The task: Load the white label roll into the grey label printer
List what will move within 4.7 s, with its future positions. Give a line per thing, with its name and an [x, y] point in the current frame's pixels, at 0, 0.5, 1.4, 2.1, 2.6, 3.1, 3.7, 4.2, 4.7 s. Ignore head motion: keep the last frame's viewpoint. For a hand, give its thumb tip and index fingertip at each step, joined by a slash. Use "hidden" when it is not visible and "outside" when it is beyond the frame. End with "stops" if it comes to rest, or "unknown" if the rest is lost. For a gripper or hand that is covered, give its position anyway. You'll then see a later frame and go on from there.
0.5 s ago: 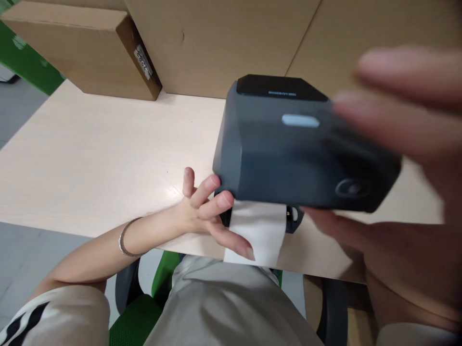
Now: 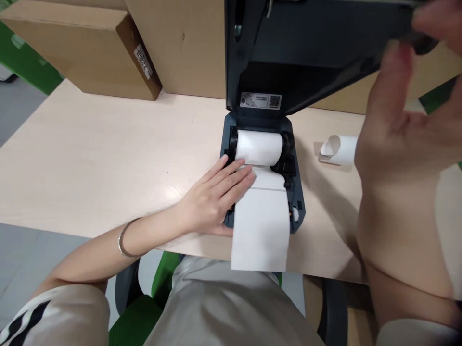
large white label roll: [259, 148] [259, 148] [259, 147] [288, 121] [316, 124] [306, 141] [306, 141] [306, 141] hidden
small white paper roll: [338, 152] [338, 152] [338, 152] [338, 152] [338, 152] [338, 152] [338, 152] [347, 151] [319, 126]
left hand: [251, 238]/[261, 175] [247, 238]/[258, 177] [238, 240]/[256, 167] [244, 239]/[256, 157] [242, 239]/[259, 165] stops

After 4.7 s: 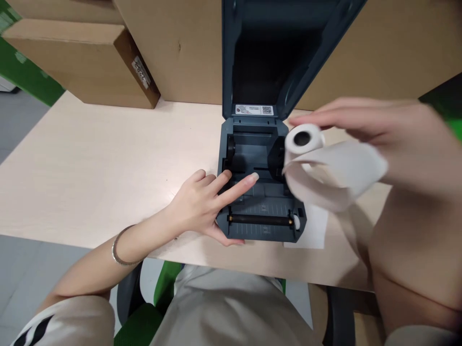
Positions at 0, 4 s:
grey label printer's hinged lid: [278, 53] [270, 173]
left hand: [242, 250]/[256, 174] [241, 242]/[256, 226]
right hand: [301, 150]/[279, 139] [282, 160]/[269, 102]

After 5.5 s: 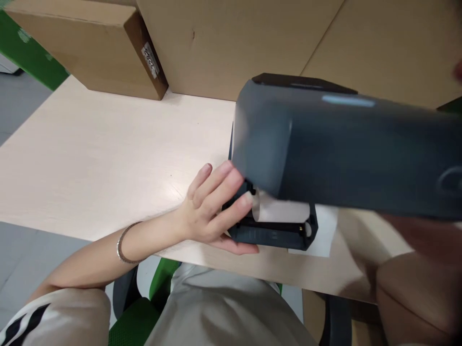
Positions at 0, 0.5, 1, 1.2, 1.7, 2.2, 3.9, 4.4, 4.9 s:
large white label roll: hidden [320, 148] [320, 148] [320, 148] [320, 148] [320, 148] [320, 148] [328, 148] [343, 148]
small white paper roll: hidden [263, 164] [263, 164] [263, 164] [260, 166] [259, 167] [358, 187] stops
left hand: [254, 255]/[256, 187] [256, 258]/[260, 178] [257, 255]/[260, 183] [257, 255]/[259, 184] [258, 258]/[258, 180] [257, 261]/[256, 182] stops

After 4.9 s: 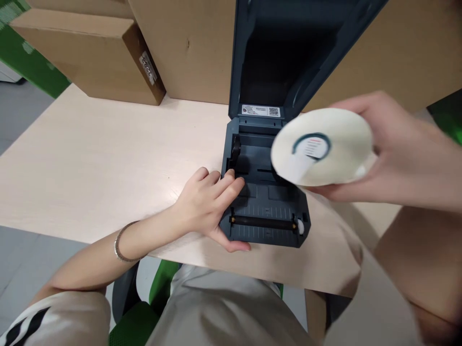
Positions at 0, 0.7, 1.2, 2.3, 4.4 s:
large white label roll: [323, 147] [268, 145] [263, 153] stops
left hand: [249, 257]/[247, 182] [249, 256]/[252, 171] [249, 253]/[251, 170] [244, 247]/[254, 169] [245, 224]/[259, 227]
right hand: [306, 183]/[309, 124] [268, 167]/[255, 124] [266, 170]/[251, 136] [219, 228]/[242, 178] [314, 101]/[321, 40]

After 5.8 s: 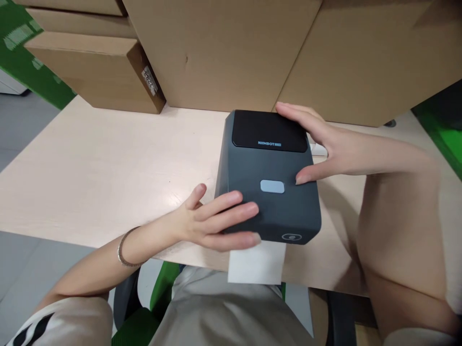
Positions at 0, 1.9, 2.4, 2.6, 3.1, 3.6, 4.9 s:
grey label printer's hinged lid: [270, 175] hidden hidden hidden [276, 72] stops
large white label roll: [256, 160] [256, 160] [256, 160] [256, 160] [256, 160] [254, 158] [299, 156]
left hand: [241, 234]/[261, 229] [238, 237]/[233, 210] [238, 242]/[248, 219] [238, 251]/[251, 176] [228, 255]/[255, 177] [230, 202]/[237, 173] [224, 190]/[231, 179]

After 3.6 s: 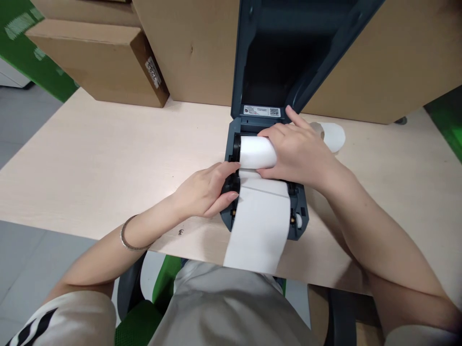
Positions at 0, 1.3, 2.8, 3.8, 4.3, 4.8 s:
large white label roll: [261, 153] [306, 152] [315, 160] stops
small white paper roll: [328, 137] [328, 137] [325, 136] [258, 162] stops
left hand: [236, 197]/[243, 168] [229, 185]/[237, 173] stops
right hand: [262, 164]/[259, 141] [299, 169]/[297, 145] [297, 155]/[301, 136] [280, 226]/[271, 222] [241, 217]/[253, 202] [226, 234]/[244, 172]

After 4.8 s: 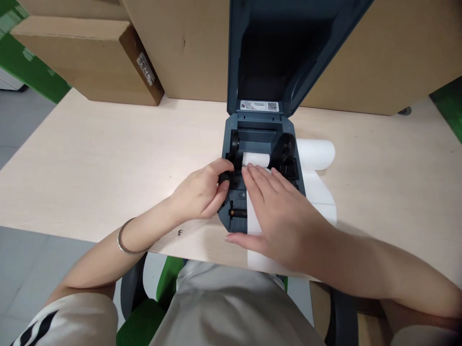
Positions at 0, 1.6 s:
left hand: [225, 184]/[237, 169] [253, 225]/[254, 234]
right hand: [225, 234]/[241, 170] [359, 85]/[371, 11]

